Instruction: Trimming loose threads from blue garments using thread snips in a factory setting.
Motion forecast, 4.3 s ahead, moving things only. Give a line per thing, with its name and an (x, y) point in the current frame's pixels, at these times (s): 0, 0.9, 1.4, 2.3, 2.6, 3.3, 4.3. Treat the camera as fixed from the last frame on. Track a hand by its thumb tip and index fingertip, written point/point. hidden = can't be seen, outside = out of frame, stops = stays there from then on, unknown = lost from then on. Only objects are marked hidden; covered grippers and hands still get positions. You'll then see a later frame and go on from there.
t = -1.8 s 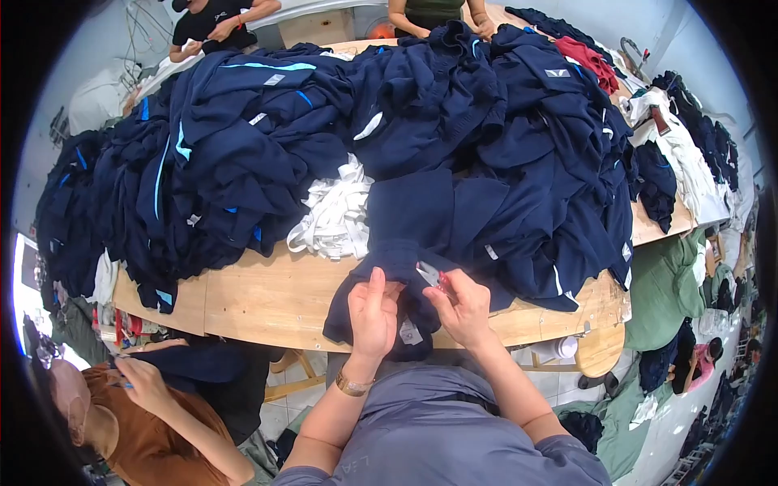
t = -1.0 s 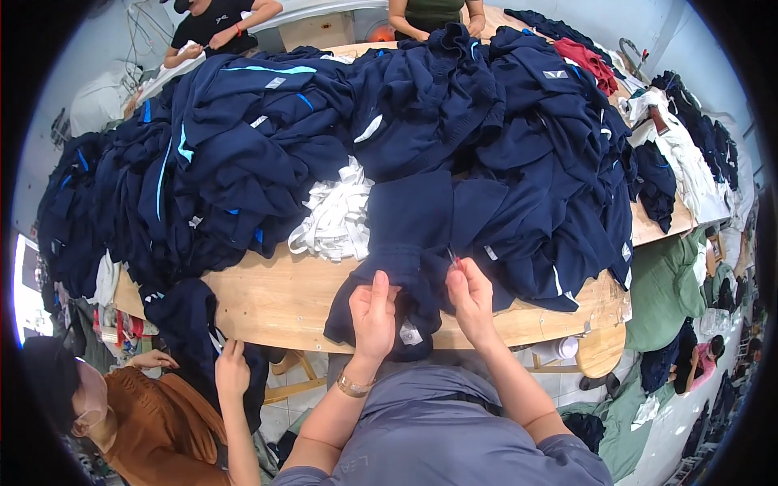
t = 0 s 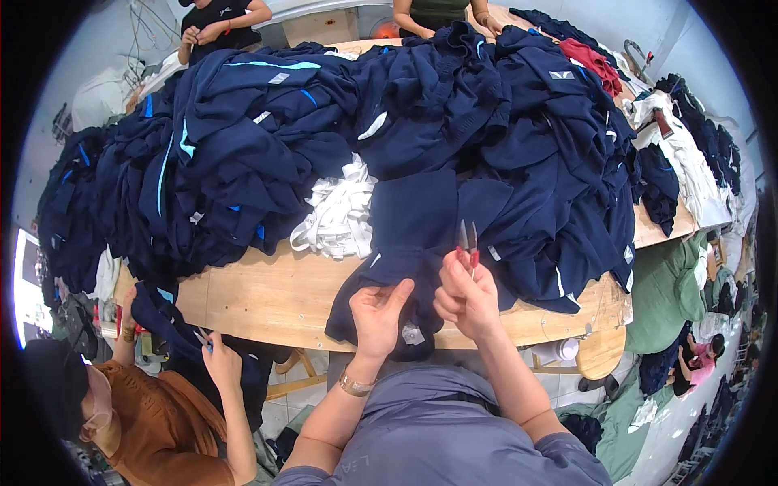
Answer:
red-handled thread snips: (468, 248) (433, 273) (437, 271) (445, 262) (476, 265) (439, 284) (441, 281)
left hand: (406, 283)/(408, 279) (417, 290)/(412, 276) (410, 283)/(407, 287) (406, 276)/(404, 283) (392, 269)/(401, 263) (390, 274)/(399, 264) (392, 274)/(400, 271)
right hand: (455, 262)/(453, 271) (428, 280)/(431, 276) (428, 281)/(428, 273) (429, 277)/(430, 281) (464, 281)/(455, 290) (426, 296)/(448, 286) (423, 297)/(445, 288)

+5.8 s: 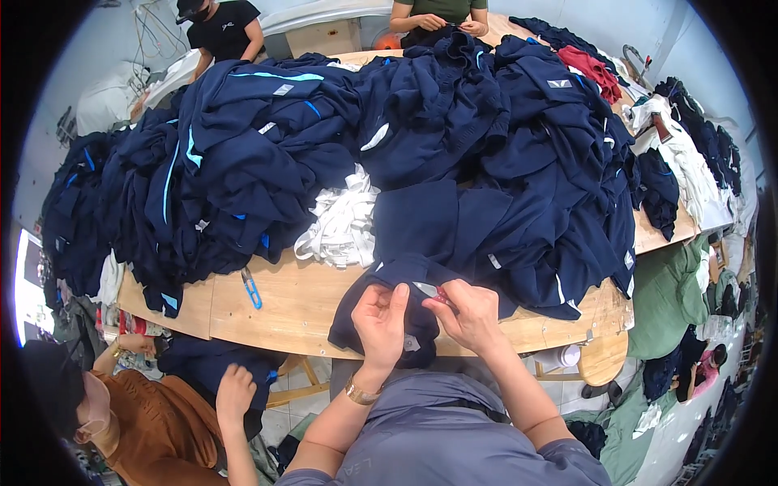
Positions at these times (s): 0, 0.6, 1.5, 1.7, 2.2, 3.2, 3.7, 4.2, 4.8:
red-handled thread snips: (435, 293) (440, 288) (433, 287) (440, 286) (454, 249) (421, 297) (462, 256) (473, 257) (446, 282)
left hand: (403, 287)/(403, 289) (403, 287)/(403, 288) (403, 288)/(402, 291) (400, 287)/(401, 289) (389, 281)/(404, 277) (391, 281)/(401, 282) (430, 287)/(425, 269) (397, 270)/(404, 265) (386, 267)/(395, 260)
right hand: (422, 305)/(446, 300) (425, 300)/(447, 293) (421, 301)/(443, 293) (428, 299)/(444, 293) (436, 255)/(433, 258) (419, 298)/(413, 283) (440, 274)/(434, 277) (472, 265)/(454, 275) (437, 293)/(456, 291)

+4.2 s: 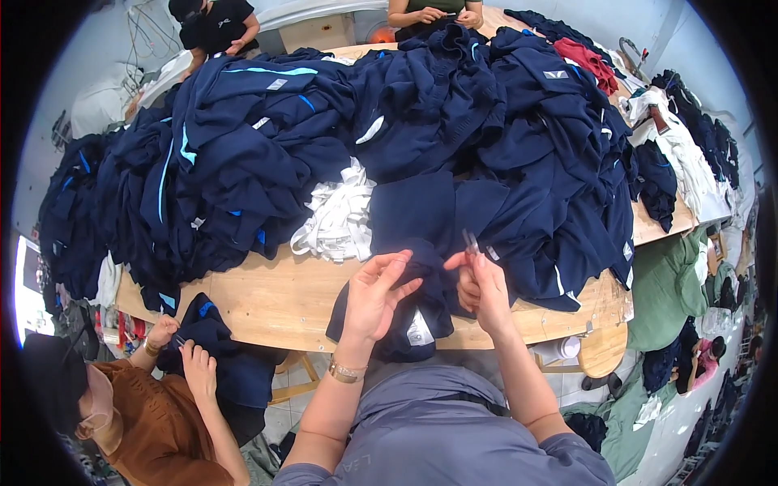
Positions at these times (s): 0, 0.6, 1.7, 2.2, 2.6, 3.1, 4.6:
red-handled thread snips: (472, 249) (444, 275) (454, 242) (460, 247) (432, 279) (423, 292) (433, 282)
left hand: (395, 263)/(402, 258) (383, 260)/(392, 253) (411, 277)/(408, 256) (415, 286)/(400, 279) (428, 295)/(404, 281) (419, 296)/(398, 272) (402, 269)/(407, 270)
right hand: (471, 257)/(452, 267) (436, 286)/(455, 284) (444, 246)/(453, 266) (431, 261)/(428, 250) (417, 276)/(419, 267) (412, 287)/(409, 272) (425, 295)/(456, 291)

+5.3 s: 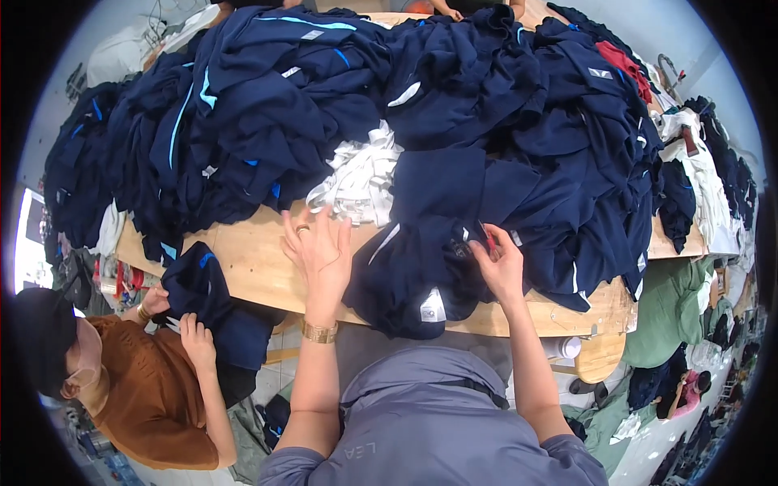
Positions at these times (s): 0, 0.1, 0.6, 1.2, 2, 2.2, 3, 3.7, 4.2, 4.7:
red-handled thread snips: (490, 241) (480, 243) (552, 262) (518, 271) (429, 255) (438, 255) (412, 260) (419, 252) (431, 254) (432, 260)
navy garment with white label: (424, 252) (422, 253) (437, 251) (425, 254) (408, 253) stops
left hand: (356, 222)/(351, 220) (382, 269)/(366, 267) (377, 293)/(377, 263) (338, 247)/(337, 242) (382, 261)/(380, 256) (383, 257)/(380, 253) (386, 252)/(382, 250) (383, 251)/(379, 247) (392, 274)/(391, 272) (390, 259)/(390, 259)
right hand: (472, 245)/(483, 228) (473, 249)/(484, 236) (542, 257)/(550, 245) (511, 278)/(516, 268) (412, 269)/(420, 266) (422, 262)/(431, 270) (406, 273)/(431, 263) (417, 262)/(437, 258) (425, 263)/(434, 270) (428, 268)/(436, 271)

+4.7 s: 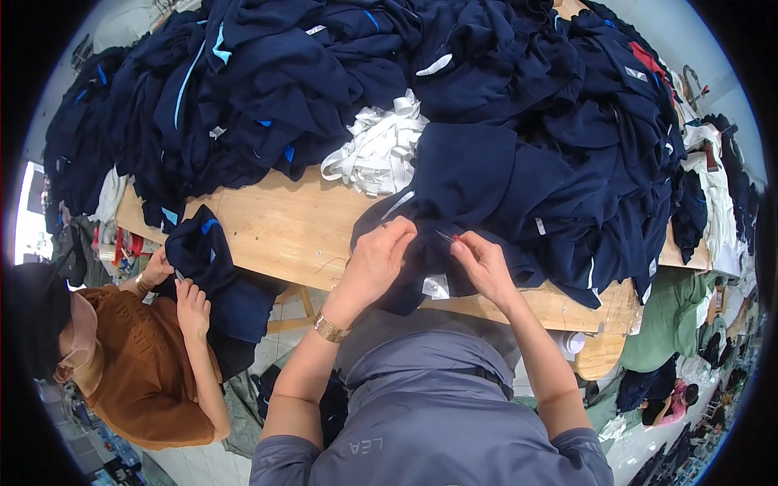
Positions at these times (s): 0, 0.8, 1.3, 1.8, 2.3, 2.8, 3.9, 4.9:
red-handled thread snips: (452, 239) (444, 241) (443, 241) (461, 213) (497, 194) (503, 235) (466, 275) (458, 261)
navy garment with white label: (432, 228) (435, 227) (435, 226) (427, 229) (439, 225) (448, 235) (445, 243) (451, 238)
left hand: (410, 234)/(411, 235) (418, 229)/(416, 227) (418, 227)/(416, 226) (333, 253)/(335, 269) (396, 264)/(390, 254) (387, 222)/(379, 212) (420, 275)/(425, 261) (428, 251)/(430, 250)
right hand: (449, 248)/(455, 250) (437, 254)/(463, 242) (436, 254)/(462, 243) (438, 231)/(461, 220) (457, 218)/(481, 209) (489, 242)/(506, 238) (455, 280)/(462, 269) (451, 268)/(472, 268)

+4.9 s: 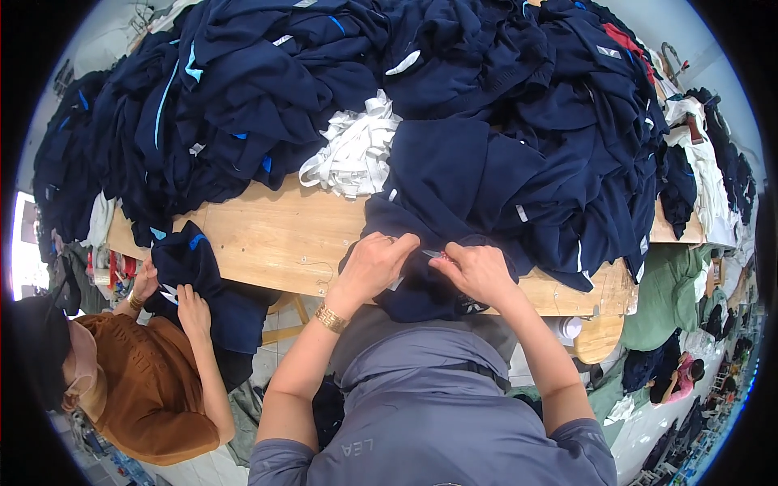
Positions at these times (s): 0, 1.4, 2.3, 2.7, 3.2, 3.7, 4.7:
red-handled thread snips: (441, 255) (433, 237) (448, 225) (449, 228) (539, 204) (561, 207) (481, 244)
navy garment with white label: (432, 232) (430, 229) (424, 230) (421, 232) (459, 229) (440, 228) (426, 222)
left hand: (410, 248)/(411, 246) (391, 222)/(393, 225) (351, 215)/(357, 212) (368, 257)/(354, 242) (381, 228)/(386, 230) (349, 206)/(380, 206) (405, 242)/(424, 252)
right hand: (435, 262)/(456, 261) (422, 245)/(449, 244) (423, 245)/(450, 230) (439, 234)/(443, 224) (509, 210)/(510, 211) (534, 210)/(533, 216) (476, 245)/(474, 232)

